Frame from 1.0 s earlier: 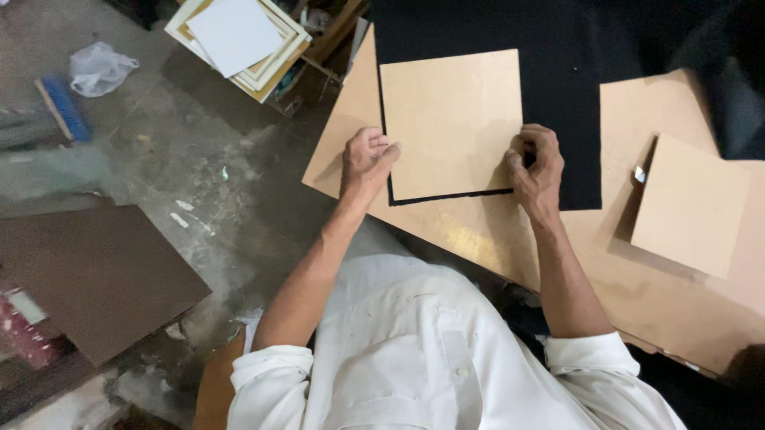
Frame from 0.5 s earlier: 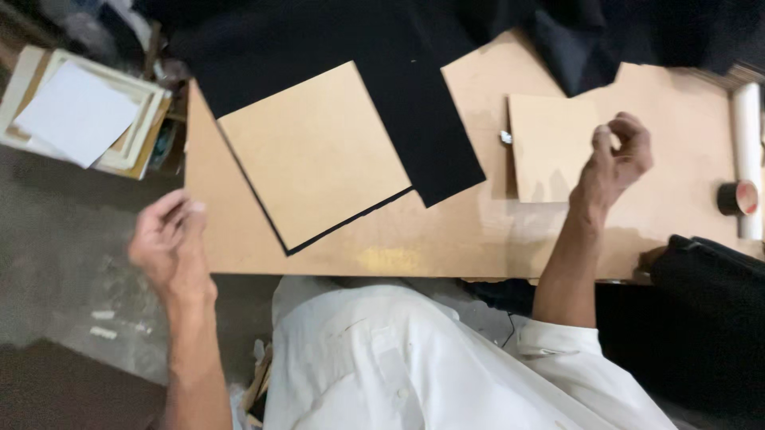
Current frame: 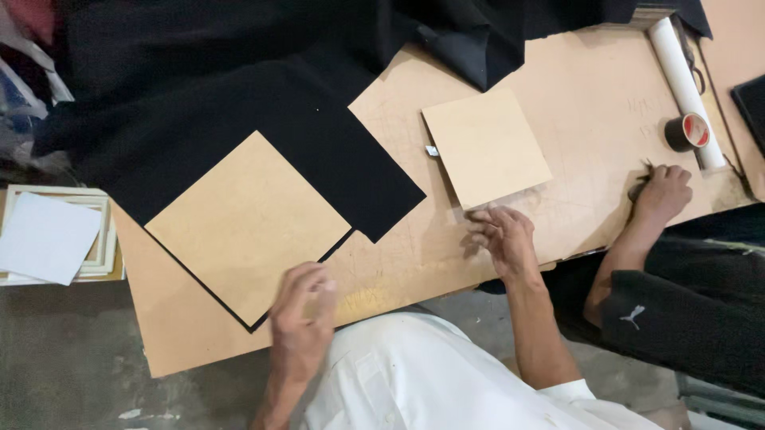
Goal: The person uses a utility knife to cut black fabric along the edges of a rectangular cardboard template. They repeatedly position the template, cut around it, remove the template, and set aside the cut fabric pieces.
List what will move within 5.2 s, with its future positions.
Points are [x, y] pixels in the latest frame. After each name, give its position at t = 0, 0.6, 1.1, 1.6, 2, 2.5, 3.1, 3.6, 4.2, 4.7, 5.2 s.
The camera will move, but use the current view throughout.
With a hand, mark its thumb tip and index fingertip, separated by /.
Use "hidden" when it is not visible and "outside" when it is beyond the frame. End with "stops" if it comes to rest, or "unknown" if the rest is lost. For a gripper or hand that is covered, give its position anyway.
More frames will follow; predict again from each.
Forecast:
red and black utility knife: [433, 152] [455, 156] [222, 195] [160, 195] [165, 198] [176, 196] [204, 173] [244, 140] [279, 112] [281, 104] [284, 132]
left hand: [324, 287]/[318, 273] [274, 272]/[262, 255] [181, 231]/[139, 193] [193, 222]/[150, 189] [195, 224]/[153, 191] [201, 227]/[161, 194] [201, 232]/[162, 198] [199, 234]/[162, 201] [198, 237]/[160, 204] [193, 236]/[157, 203] [261, 176]/[268, 121]
right hand: [492, 205]/[493, 205] [467, 171]/[464, 150] [251, 196]/[228, 177] [193, 187]/[156, 180] [198, 184]/[161, 179] [221, 172]/[178, 177] [243, 153]/[208, 155] [286, 119]/[250, 119] [310, 98]/[292, 95] [314, 93]/[297, 86] [319, 146]/[314, 133]

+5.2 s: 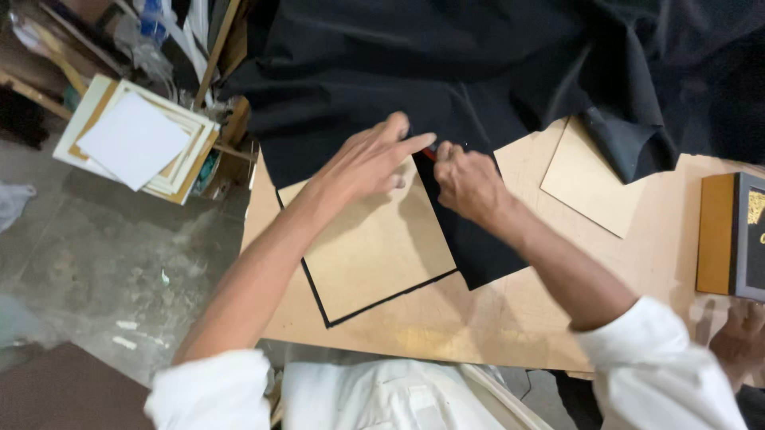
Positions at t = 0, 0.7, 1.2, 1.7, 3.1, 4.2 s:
red and black utility knife: [435, 156] [437, 187] [460, 250] [505, 305] [576, 292] [576, 292]
large black fabric sheet: [466, 66] [466, 66] [466, 66] [466, 66] [438, 49] [453, 81]
left hand: [389, 185]/[423, 140] [380, 186]/[436, 131] [377, 180]/[434, 124] [382, 171]/[439, 105] [391, 230]/[386, 204] [295, 197]/[287, 147]
right hand: [450, 177]/[452, 163] [447, 215]/[451, 192] [469, 284]/[473, 257] [508, 327]/[512, 308] outside [360, 260]/[363, 227]

